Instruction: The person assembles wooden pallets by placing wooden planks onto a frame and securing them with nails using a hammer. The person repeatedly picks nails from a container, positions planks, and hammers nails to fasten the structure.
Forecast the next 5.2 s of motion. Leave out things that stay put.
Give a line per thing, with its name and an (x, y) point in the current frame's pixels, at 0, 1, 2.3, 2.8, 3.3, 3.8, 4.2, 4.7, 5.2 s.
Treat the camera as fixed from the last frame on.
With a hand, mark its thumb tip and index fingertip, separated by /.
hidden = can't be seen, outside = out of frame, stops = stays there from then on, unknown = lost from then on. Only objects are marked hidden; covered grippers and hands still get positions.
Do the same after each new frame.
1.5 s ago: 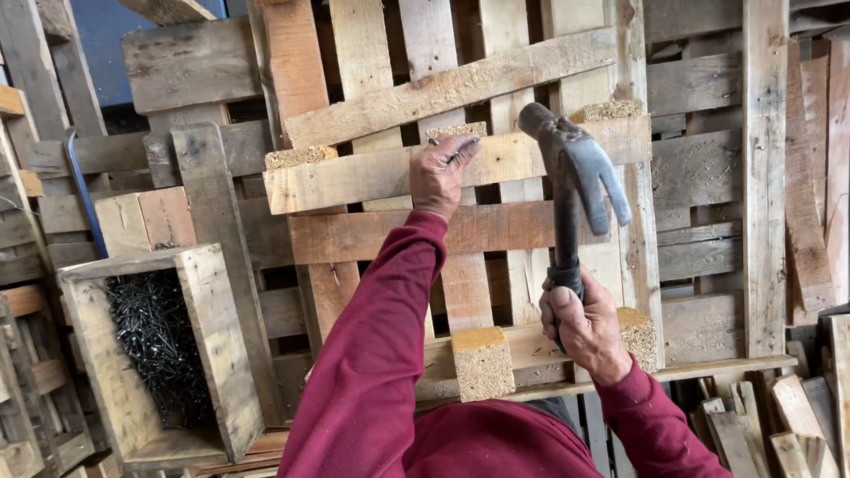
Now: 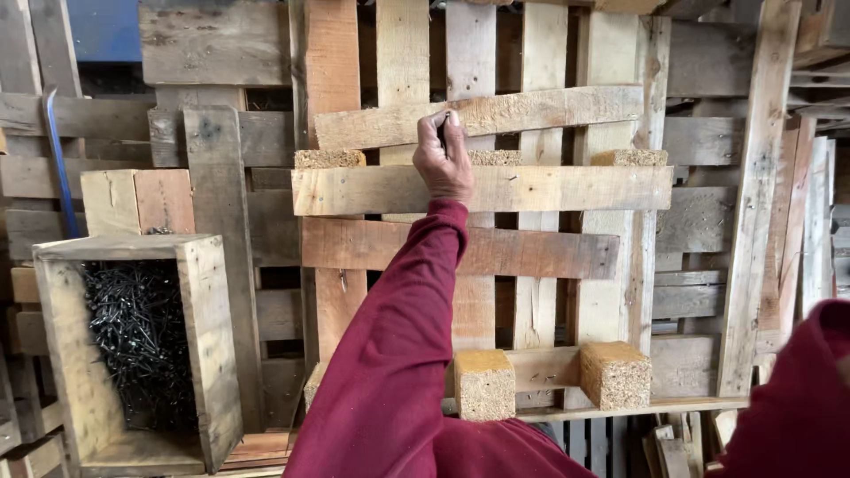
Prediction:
claw hammer with black grip: hidden (768, 288) (545, 266) (688, 264) (743, 281) (779, 309) (584, 232) (543, 240) (529, 256)
steel nail: (444, 123) (441, 125) (464, 195) (485, 191) hidden hidden hidden hidden hidden
left hand: (450, 115)/(452, 119) (450, 110)/(452, 114) (481, 191)/(478, 182) (458, 154)/(462, 157) (413, 127)/(416, 132) (412, 127)/(416, 134) (411, 128)/(417, 133) (410, 124)/(415, 131) (412, 119)/(421, 129)
right hand: (784, 348)/(761, 332) (688, 330)/(653, 284) (543, 311)/(538, 316) (644, 335)/(612, 322) (683, 307)/(657, 307) (728, 312)/(697, 310) (598, 288)/(583, 307) (552, 284)/(543, 297) (535, 303)/(534, 310)

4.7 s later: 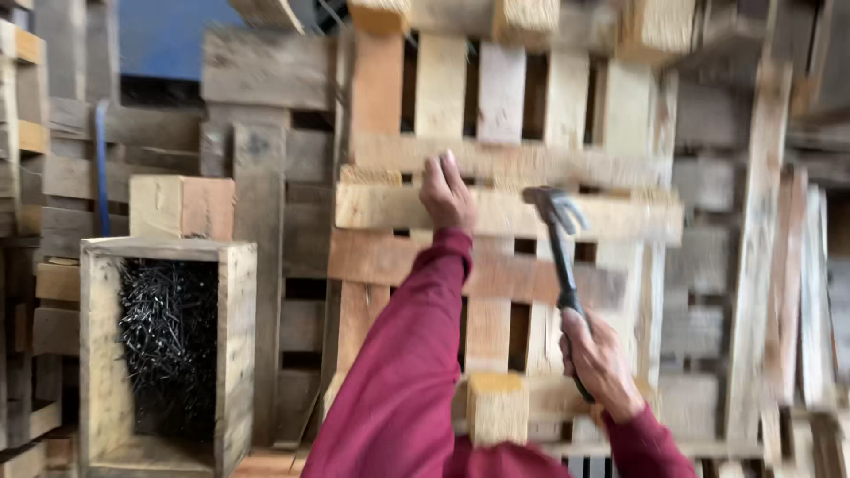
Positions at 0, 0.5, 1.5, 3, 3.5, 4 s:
claw hammer with black grip: (562, 266) (545, 281) (677, 302) (591, 308) stops
reddish-brown wooden plank: (481, 274) (481, 274) (464, 290) (511, 314) (507, 426) (484, 421)
left hand: (444, 154)/(447, 159) (447, 148)/(453, 158) (439, 287)/(426, 277) (497, 261)/(494, 263) (517, 420)/(514, 384) (584, 458)/(583, 377)
right hand: (569, 308)/(559, 321) (550, 327)/(547, 335) (713, 347)/(732, 331) (501, 450)/(500, 438) outside (620, 428)/(615, 417)

